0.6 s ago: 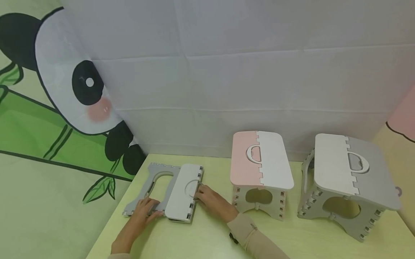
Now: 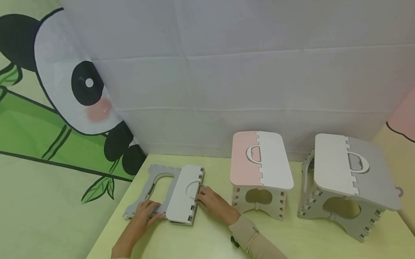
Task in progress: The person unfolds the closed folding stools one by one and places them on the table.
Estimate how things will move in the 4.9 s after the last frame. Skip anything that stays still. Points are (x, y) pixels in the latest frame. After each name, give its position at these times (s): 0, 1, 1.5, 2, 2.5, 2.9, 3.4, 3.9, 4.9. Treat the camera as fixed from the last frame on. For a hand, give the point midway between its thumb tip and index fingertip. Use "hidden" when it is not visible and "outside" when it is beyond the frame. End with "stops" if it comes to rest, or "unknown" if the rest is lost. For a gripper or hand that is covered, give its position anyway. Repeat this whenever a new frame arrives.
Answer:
right hand: (191, 201) (195, 190) (197, 191) (198, 192) (198, 192) (199, 189) (199, 185) (198, 180) (197, 174)

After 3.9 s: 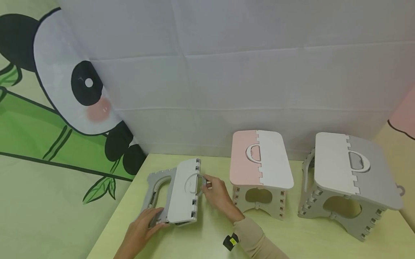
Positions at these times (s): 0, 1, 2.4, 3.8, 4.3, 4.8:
small grey and white folding stool: (171, 194) (175, 191) (177, 189) (178, 188) stops
left hand: (159, 215) (161, 215) (165, 217) (169, 216) (171, 216) (174, 215)
right hand: (198, 180) (197, 174) (192, 165) (186, 160) (185, 159) (182, 158)

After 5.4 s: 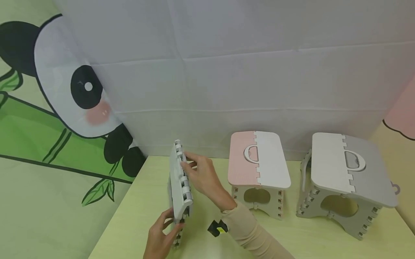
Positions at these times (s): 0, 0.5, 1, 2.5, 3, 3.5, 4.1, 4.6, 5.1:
right hand: (177, 157) (174, 157) (171, 157) (165, 162) (166, 167) (171, 175) (176, 188) (178, 197) (180, 206)

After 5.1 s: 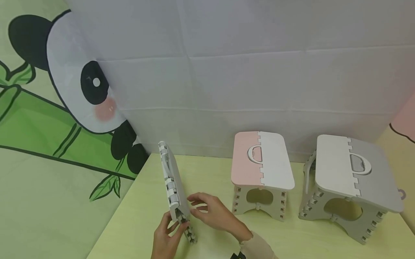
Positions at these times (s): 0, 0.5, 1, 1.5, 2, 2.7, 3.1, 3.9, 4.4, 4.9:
left hand: (179, 213) (179, 213) (179, 214) (179, 214) (179, 215) (177, 216) (178, 216) (176, 217) (174, 218) (171, 219)
right hand: (183, 204) (182, 213) (181, 217) (179, 217) (179, 218) (181, 217) (184, 215) (188, 213) (190, 212) (191, 211)

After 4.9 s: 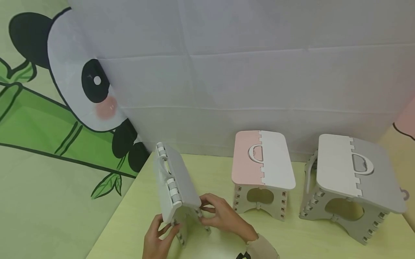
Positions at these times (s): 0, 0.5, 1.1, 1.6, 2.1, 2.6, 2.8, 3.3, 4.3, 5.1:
left hand: (172, 218) (169, 219) (167, 220) (164, 221) (163, 221) (162, 221) (162, 222) (160, 222) (152, 221) (140, 215)
right hand: (191, 210) (194, 209) (194, 208) (195, 209) (197, 208) (198, 207) (198, 206) (199, 206) (200, 196) (200, 184)

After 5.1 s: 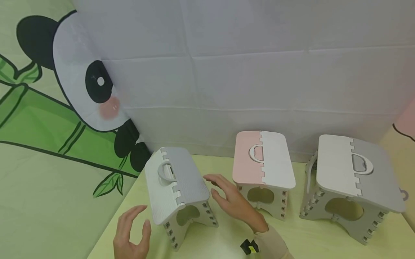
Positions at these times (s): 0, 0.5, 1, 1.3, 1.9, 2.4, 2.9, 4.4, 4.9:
small grey and white folding stool: (179, 195) (179, 195) (179, 194) (179, 194) (179, 194) (179, 194) (179, 194) (181, 188) (182, 183)
left hand: (142, 212) (149, 206) (157, 206) (165, 206) (166, 207) (167, 207) (167, 209) (168, 200) (168, 193)
right hand: (201, 183) (193, 186) (185, 193) (181, 198) (182, 198) (183, 199) (184, 200) (183, 194) (182, 188)

